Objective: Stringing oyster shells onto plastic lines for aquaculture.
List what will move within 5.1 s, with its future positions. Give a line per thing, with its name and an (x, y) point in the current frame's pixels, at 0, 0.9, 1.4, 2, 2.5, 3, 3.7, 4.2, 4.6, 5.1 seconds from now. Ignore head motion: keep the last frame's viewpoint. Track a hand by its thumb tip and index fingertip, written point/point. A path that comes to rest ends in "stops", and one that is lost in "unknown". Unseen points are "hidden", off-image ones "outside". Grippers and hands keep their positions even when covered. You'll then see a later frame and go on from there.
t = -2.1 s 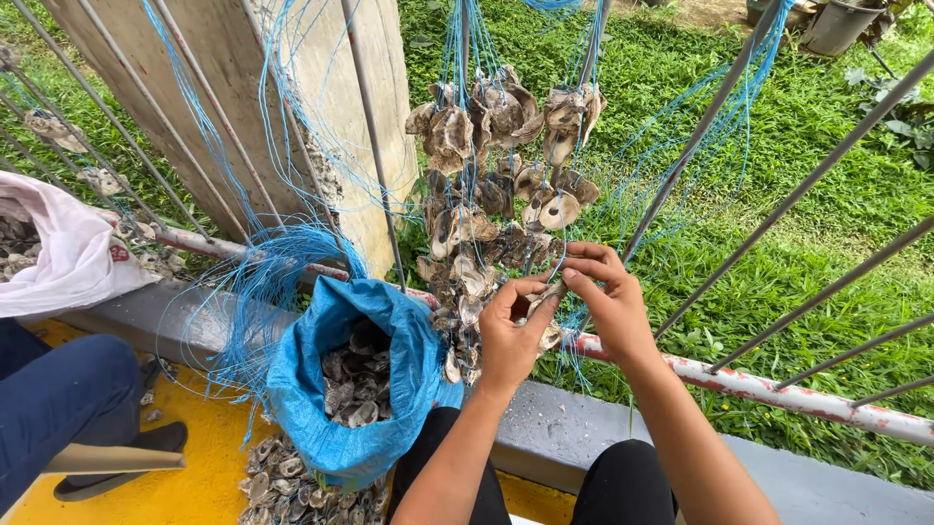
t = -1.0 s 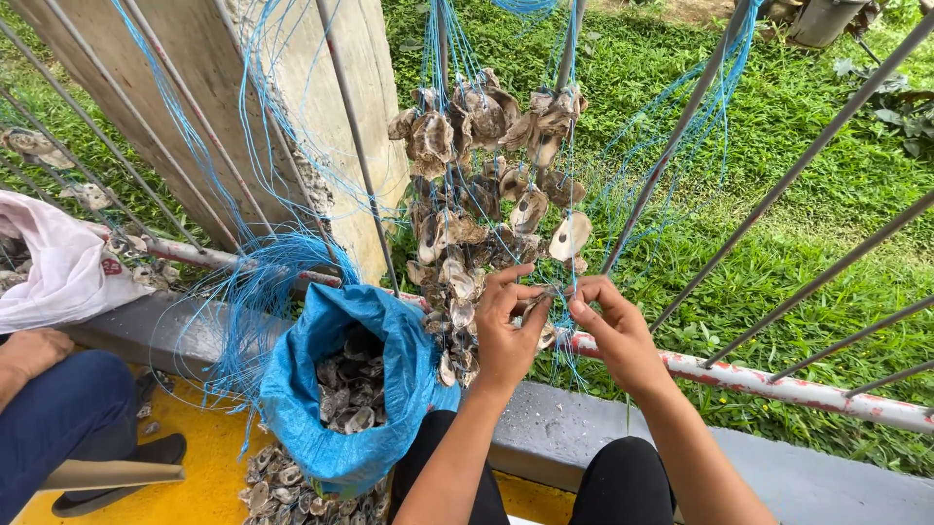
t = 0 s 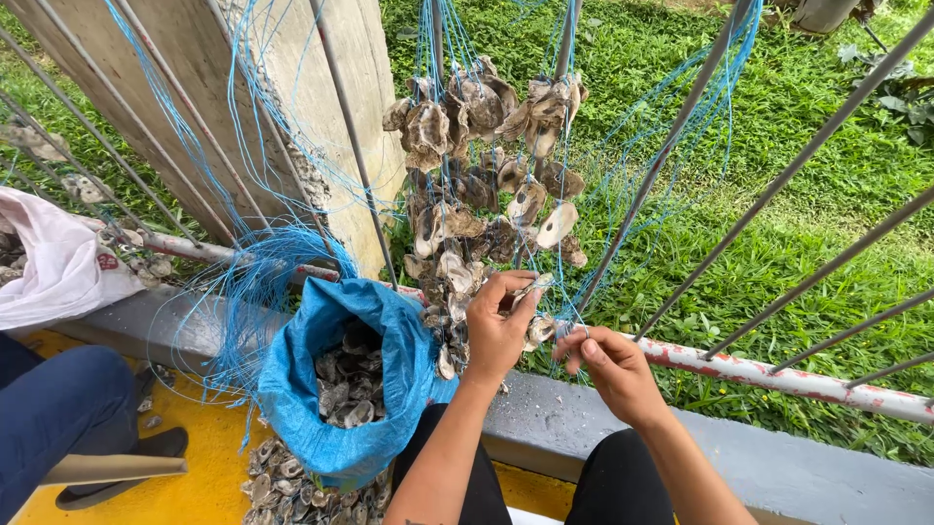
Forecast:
flat pale oyster shell: (533, 287) (539, 292) (540, 296) (540, 302) (543, 281) (537, 251) (534, 253) (551, 271) (554, 278) (546, 284)
blue plastic line: (566, 303) (553, 340) (556, 341) (555, 334) (553, 295) (549, 263) (540, 267) (550, 288) (553, 297) (584, 302)
left hand: (537, 291)/(531, 288) (542, 293)/(539, 287) (541, 298)/(538, 293) (544, 292)/(538, 290) (545, 277)/(538, 271) (539, 254)/(534, 248) (531, 266)/(529, 252) (544, 281)/(544, 281) (553, 287)/(553, 286) (546, 291)/(546, 291)
right hand: (584, 346)/(563, 344) (544, 386)/(533, 376) (544, 398)/(531, 388) (542, 385)/(535, 379) (543, 304)/(544, 303) (542, 278)/(543, 270) (547, 285)/(541, 272) (550, 293)/(555, 284) (556, 304)/(560, 294) (598, 309)/(580, 300)

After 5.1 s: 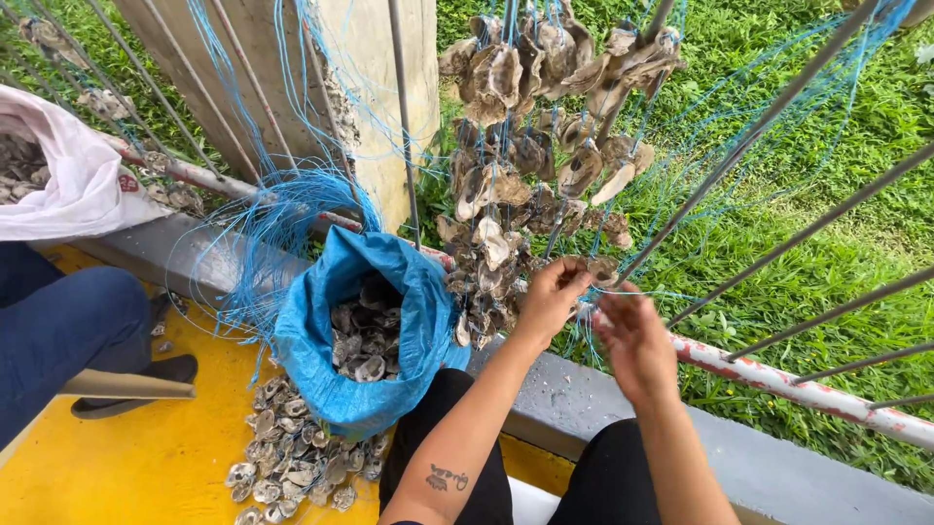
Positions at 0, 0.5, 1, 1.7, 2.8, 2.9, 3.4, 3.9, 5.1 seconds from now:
flat pale oyster shell: (591, 270) (604, 243) stops
round whitish oyster shell: hidden hidden hidden hidden (416, 250) (441, 254) (523, 265) (556, 274) (609, 330)
blue plastic line: (628, 293) (686, 330) (657, 328) (653, 323) (644, 316) (646, 319) (618, 321) (636, 320) (615, 302)
left hand: (589, 277)/(589, 277) (555, 301)/(553, 302) (376, 310)/(377, 308) (384, 336)/(369, 333) (413, 277)/(410, 264) (426, 274)/(425, 261) (511, 286)/(518, 279) (538, 300)/(545, 289) (585, 335)/(599, 324)
right hand: (642, 303)/(623, 291) (798, 319)/(759, 307) (741, 333)/(742, 335) (715, 335)/(712, 338) (675, 347)/(668, 335) (673, 349)/(666, 340) (650, 351)/(649, 344) (662, 344)/(665, 337) (631, 344)/(629, 339)

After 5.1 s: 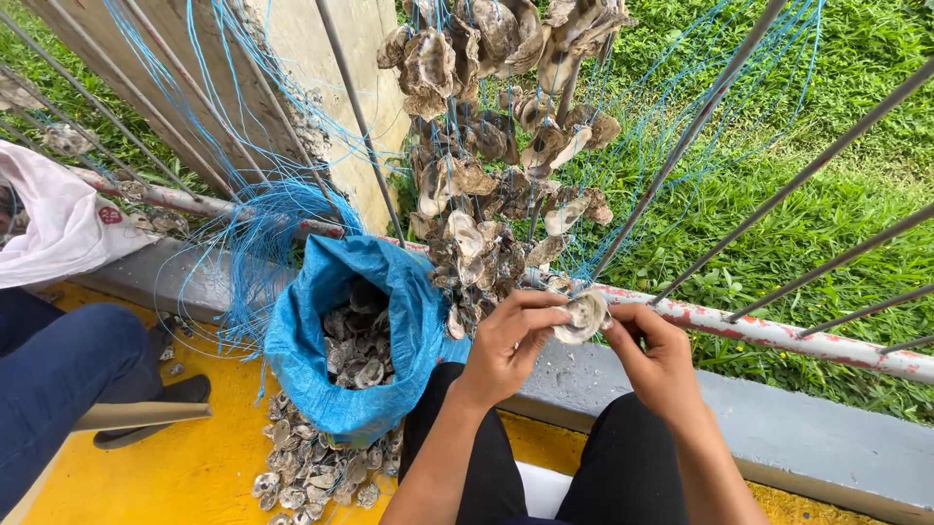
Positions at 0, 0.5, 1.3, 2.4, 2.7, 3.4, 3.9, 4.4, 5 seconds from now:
round whitish oyster shell: (581, 316) (604, 337) (595, 369) (539, 293) (541, 296) (546, 328) (553, 289) stops
blue plastic line: (588, 284) (581, 290) (579, 305) (620, 278) (604, 299) (570, 302) (576, 282) (583, 272) (574, 274)
left hand: (553, 326)/(563, 314) (572, 341)/(589, 330) (569, 360)/(588, 347) (559, 305)/(531, 267) (560, 309)/(522, 265) (554, 325)/(546, 314) (566, 286)/(555, 279) (577, 289)/(558, 273) (565, 283)/(549, 267)
right hand: (608, 326)/(606, 320) (644, 307)/(602, 300) (592, 335)/(588, 335) (695, 261)/(691, 257) (610, 309)/(606, 282) (577, 321)/(566, 315) (582, 280)/(574, 271) (598, 251)/(602, 230) (589, 263)/(567, 243)

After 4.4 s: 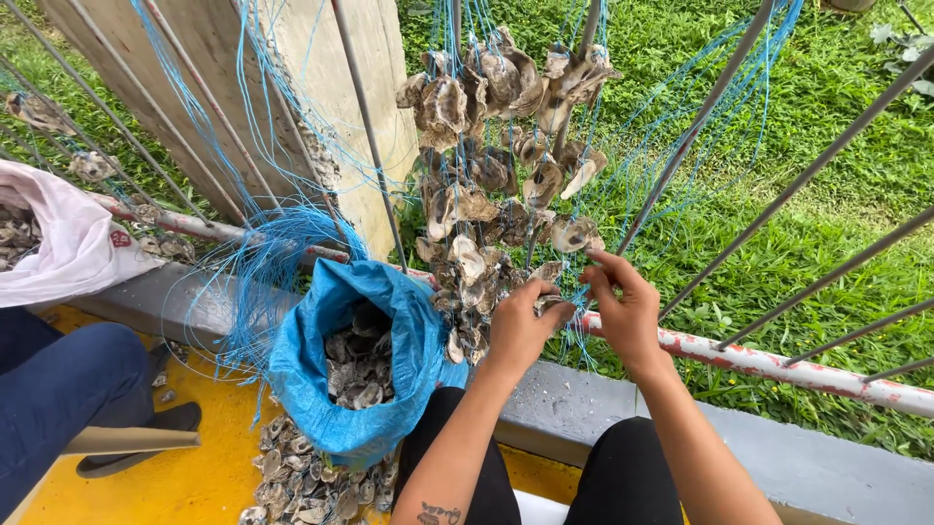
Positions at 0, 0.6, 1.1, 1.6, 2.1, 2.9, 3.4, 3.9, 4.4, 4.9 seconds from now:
round whitish oyster shell: (552, 305) (552, 311) (545, 307) (546, 307) (549, 320) (563, 320) (579, 316) stops
blue plastic line: (578, 292) (570, 292) (566, 286) (562, 284) (564, 290) (573, 316) (581, 328) (581, 340) stops
left hand: (573, 307)/(555, 293) (562, 301)/(547, 286) (556, 300)/(547, 286) (565, 313)/(553, 299) (563, 323)/(555, 309) (562, 326)/(559, 312) (582, 317)/(574, 307) (590, 323)/(581, 310) (589, 324)/(580, 312) (577, 327)/(579, 312)
right hand: (592, 272)/(595, 254) (584, 282)/(564, 264) (571, 293)/(570, 287) (561, 298)/(561, 293) (566, 300)/(568, 308) (568, 343)/(571, 335) (578, 357)/(582, 355) (579, 366)/(581, 366) (591, 377)/(584, 368) (595, 375)/(581, 361)

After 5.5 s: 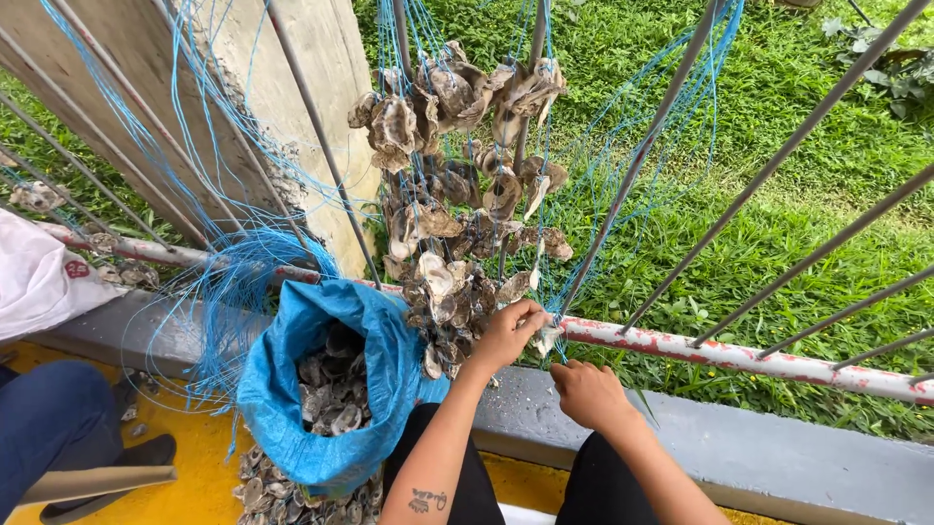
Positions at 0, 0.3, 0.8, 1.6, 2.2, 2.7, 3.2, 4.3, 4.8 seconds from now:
round whitish oyster shell: (544, 338) (534, 339) (533, 360) stops
blue plastic line: (560, 347) (552, 336) (536, 324) (529, 324) (519, 351) (560, 345) (567, 374) (530, 310) (540, 312)
left hand: (546, 319)/(546, 321) (539, 308)/(542, 314) (523, 306)/(520, 300) (523, 337)/(528, 337) (513, 360)/(519, 354) (349, 378)/(349, 375) (356, 396)/(350, 395) (342, 384)/(336, 357) (340, 387)/(338, 373)
right hand: (564, 384)/(562, 381) (549, 399)/(558, 397) (571, 377)/(569, 369) (565, 316)/(558, 291) (539, 336)/(527, 336) (607, 315)/(585, 316) (606, 321)/(583, 323) (586, 278)/(565, 284) (582, 284)/(572, 286)

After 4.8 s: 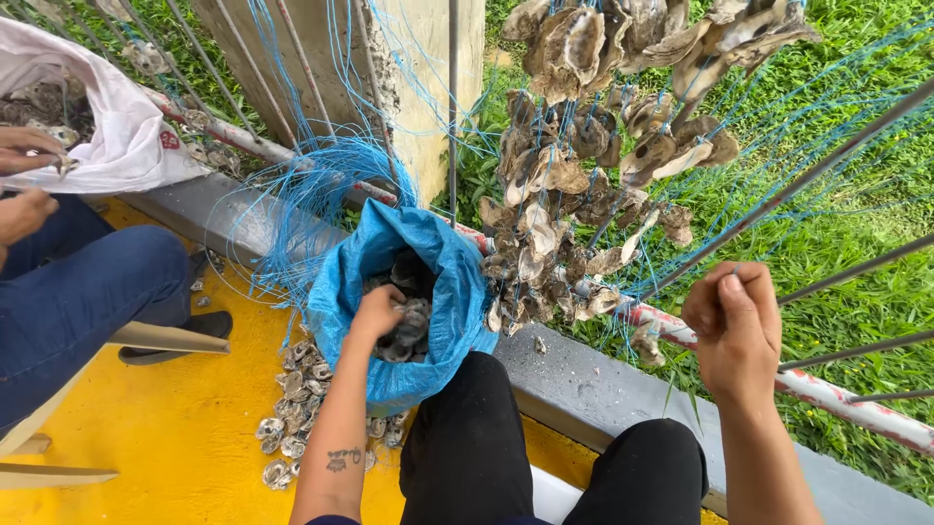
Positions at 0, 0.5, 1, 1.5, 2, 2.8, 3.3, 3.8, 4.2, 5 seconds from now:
rough white oyster shell: hidden (402, 251) (539, 256) (653, 284) (674, 284) (682, 280) (690, 299) (693, 300) (682, 292) (667, 287)
blue plastic line: (664, 299) (647, 291) (623, 302) (649, 313) (661, 318) (661, 318) (665, 328) (662, 337) (662, 335) (661, 316)
left hand: (400, 312)/(400, 299) (385, 243)/(393, 232) (534, 287)/(512, 243) (643, 318)/(629, 265) (641, 311)/(663, 291) (648, 313)/(679, 301) (655, 323)/(690, 311) (669, 338)/(709, 300) (670, 309)/(674, 299) (649, 302)/(653, 291)
right hand: (729, 281)/(714, 280) (666, 294)/(657, 288) (639, 310)/(636, 297) (658, 316)/(660, 308) (672, 319)/(671, 315) (669, 317)/(666, 314) (682, 321)/(685, 296) (702, 315)/(705, 293) (694, 313)/(693, 289) (671, 308)/(682, 283)

